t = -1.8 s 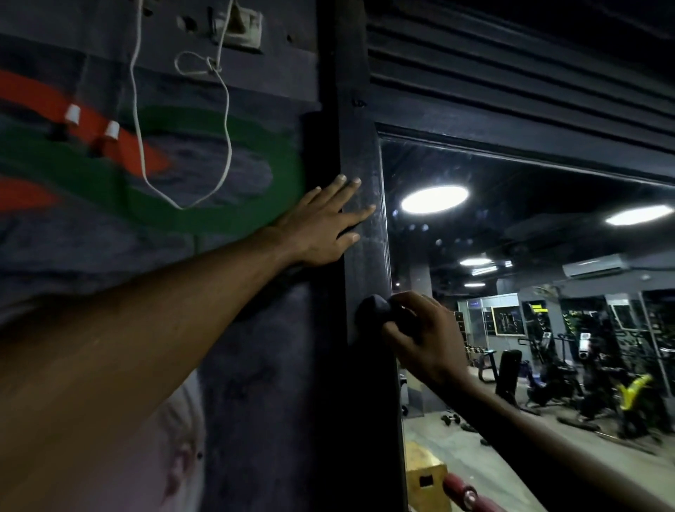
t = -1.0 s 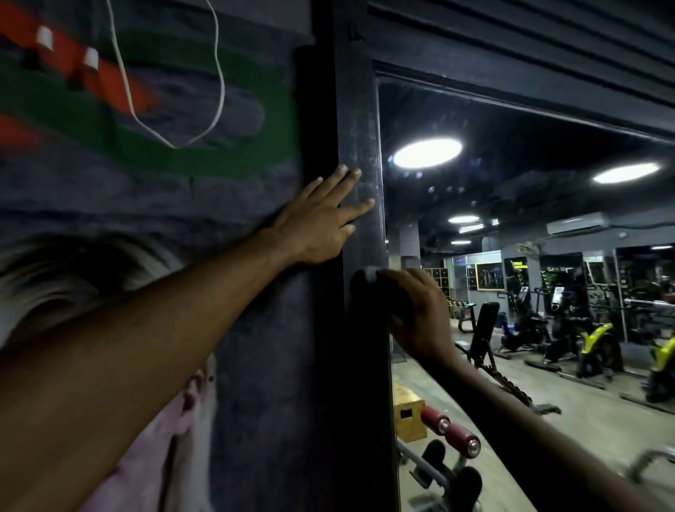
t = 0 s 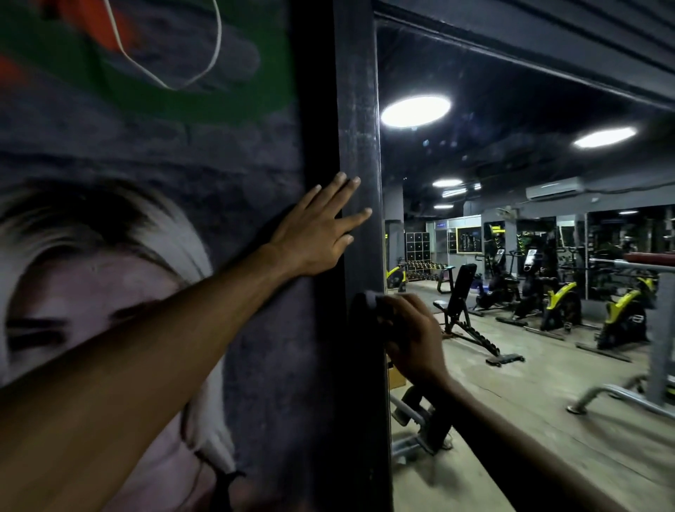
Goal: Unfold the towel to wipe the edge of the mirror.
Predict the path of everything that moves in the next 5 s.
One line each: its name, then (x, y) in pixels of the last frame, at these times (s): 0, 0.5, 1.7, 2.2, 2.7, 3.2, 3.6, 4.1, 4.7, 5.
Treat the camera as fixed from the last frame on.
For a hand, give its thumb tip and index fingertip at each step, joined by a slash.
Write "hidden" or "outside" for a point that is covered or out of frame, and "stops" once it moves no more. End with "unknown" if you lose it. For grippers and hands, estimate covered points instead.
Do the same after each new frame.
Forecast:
small blue-grey towel: (367, 306) (354, 333) (377, 417) (381, 435) (377, 481) outside outside outside outside outside
left hand: (350, 235)/(370, 202) (349, 263)/(368, 231) (355, 349)/(374, 310) (354, 387)/(374, 348) (363, 435)/(380, 395) (366, 473)/(382, 426) (365, 508)/(382, 464) outside/(382, 495) outside outside
right hand: (378, 329)/(375, 300) (367, 356)/(358, 332) (391, 439)/(376, 410) (387, 459)/(386, 426) (389, 504)/(385, 471) outside outside outside outside outside

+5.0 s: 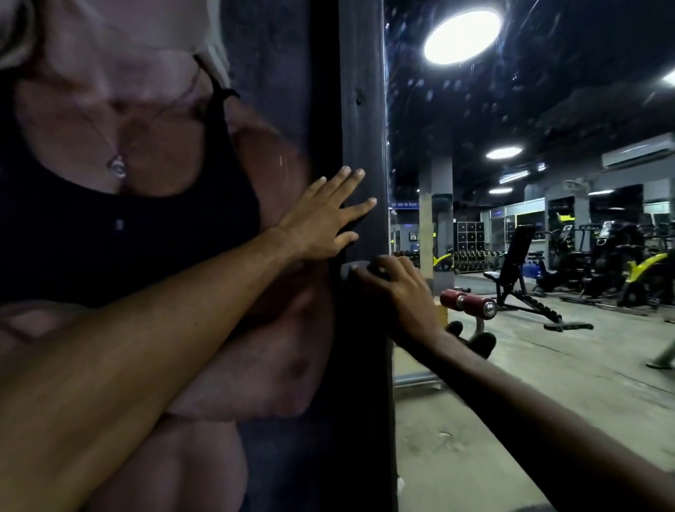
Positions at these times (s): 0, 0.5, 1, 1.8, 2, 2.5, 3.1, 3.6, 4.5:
small blue-grey towel: (354, 271) (374, 305) (352, 352) (384, 425) (356, 436) (381, 483) outside outside outside
left hand: (355, 234)/(373, 193) (356, 276)/(373, 237) (353, 305)/(372, 268) (357, 370)/(373, 335) (356, 387)/(374, 352) (360, 441)/(379, 405) (357, 484)/(377, 450) outside/(379, 480) outside
right hand: (363, 290)/(358, 266) (385, 330)/(381, 302) (357, 381)/(354, 346) (381, 452)/(386, 419) (363, 471)/(356, 435) outside/(384, 479) outside outside outside

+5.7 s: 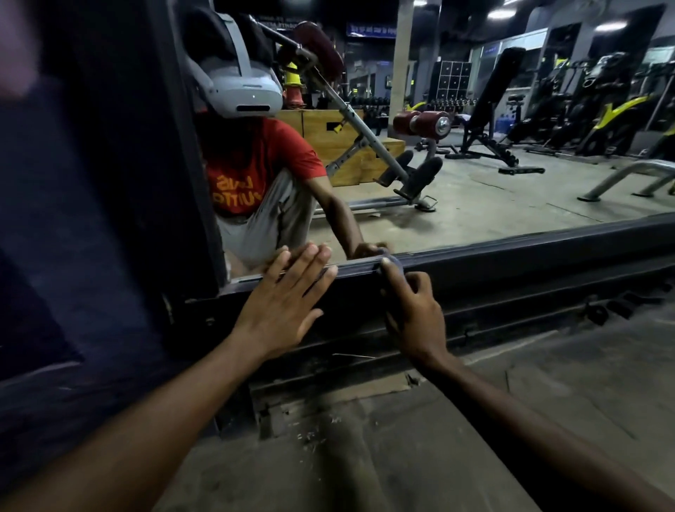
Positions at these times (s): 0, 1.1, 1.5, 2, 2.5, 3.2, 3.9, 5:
small blue-grey towel: (388, 267) (481, 258) (503, 253) (557, 247) (569, 241) (602, 232) (622, 231) outside
left hand: (317, 306)/(329, 257) (414, 287)/(432, 240) (431, 285)/(447, 238) (467, 271)/(485, 229) (491, 274)/(514, 228) (546, 262)/(565, 222) (573, 255)/(591, 214) (639, 248)/(660, 211)
right hand: (384, 305)/(384, 258) (481, 278)/(491, 242) (509, 279)/(510, 236) (555, 277)/(561, 230) (568, 264)/(571, 226) (601, 257)/(605, 219) (620, 251)/(619, 217) outside

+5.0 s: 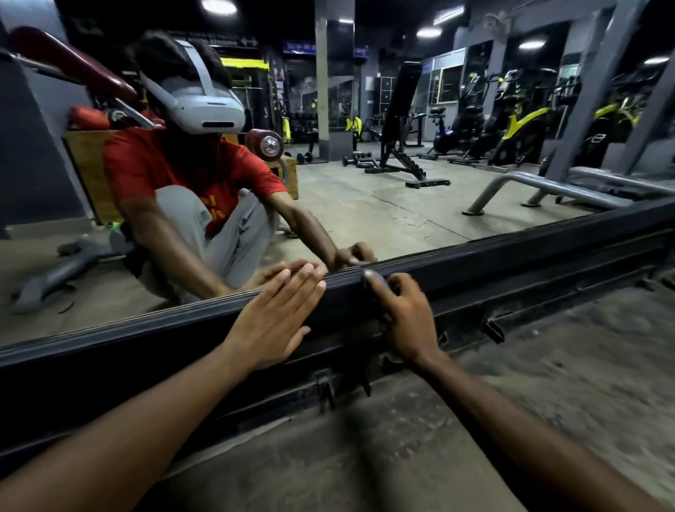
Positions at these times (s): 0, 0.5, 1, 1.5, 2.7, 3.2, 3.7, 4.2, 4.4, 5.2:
small blue-grey towel: (372, 284) (385, 281) (410, 272) (449, 263) (507, 243) (539, 238) (562, 232) (583, 225) (604, 220) (625, 215)
left hand: (304, 323)/(315, 273) (348, 306)/(361, 258) (366, 297)/(380, 252) (402, 288)/(418, 247) (470, 268)/(482, 227) (491, 268)/(507, 229) (518, 258)/(528, 223) (551, 249)/(564, 214) (549, 250)/(558, 217) (579, 245)/(594, 212)
right hand: (386, 312)/(369, 271) (390, 298)/(380, 285) (417, 293)/(405, 261) (460, 284)/(446, 251) (521, 264)/(513, 232) (544, 256)/(535, 227) (563, 246)/(558, 222) (583, 240)/(577, 215) (605, 236)/(601, 210) (627, 228)/(626, 206)

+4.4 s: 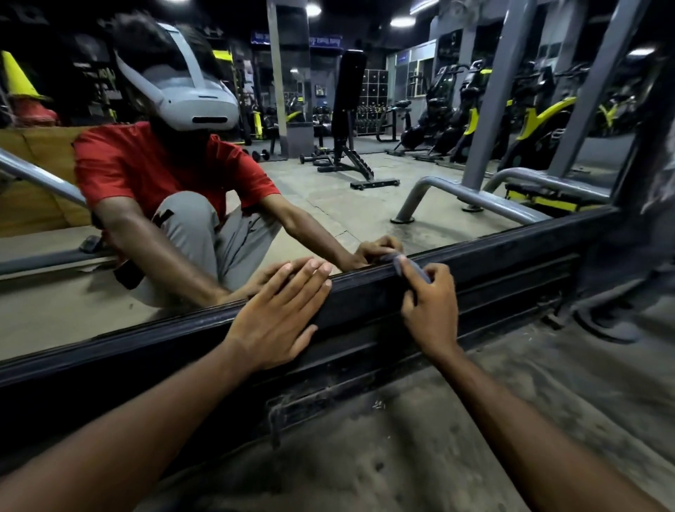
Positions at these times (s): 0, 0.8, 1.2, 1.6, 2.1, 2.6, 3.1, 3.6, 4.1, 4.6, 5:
small blue-grey towel: (409, 269) (452, 258) (491, 250) (495, 250) (523, 241) (538, 234) (565, 230) (600, 216) (649, 200) (622, 237) outside
left hand: (311, 322)/(320, 271) (379, 305)/(393, 258) (416, 290)/(432, 248) (449, 280)/(461, 239) (487, 266)/(501, 227) (513, 254)/(530, 214) (539, 242)/(551, 205) (560, 240)/(576, 208) (582, 239)/(590, 206) (603, 245)/(586, 224) outside
right hand: (413, 293)/(404, 255) (455, 277)/(451, 244) (492, 269)/(488, 236) (501, 266)/(491, 236) (522, 257)/(520, 228) (549, 247)/(543, 220) (568, 243)/(564, 217) (600, 226)/(600, 203) (649, 212)/(657, 190) (633, 244)/(622, 230) outside

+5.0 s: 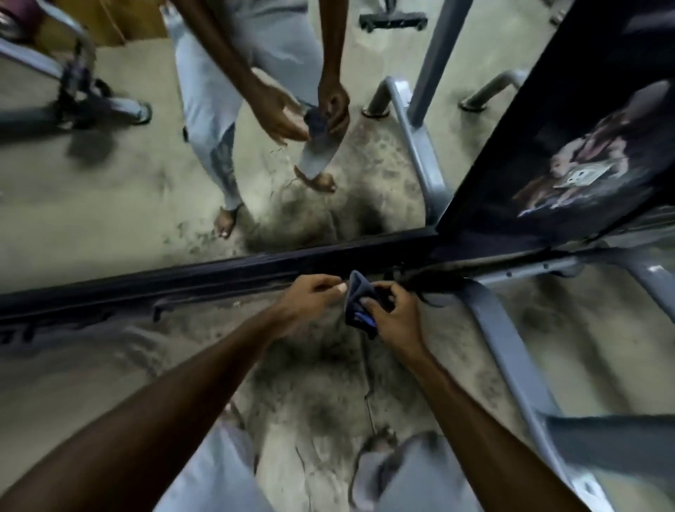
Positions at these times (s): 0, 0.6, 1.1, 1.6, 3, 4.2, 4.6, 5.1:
small blue-grey towel: (363, 302) (281, 442) hidden hidden hidden hidden hidden hidden
left hand: (342, 291)/(343, 288) (257, 425)/(263, 433) unknown
right hand: (365, 301)/(371, 294) (281, 457)/(275, 435) unknown

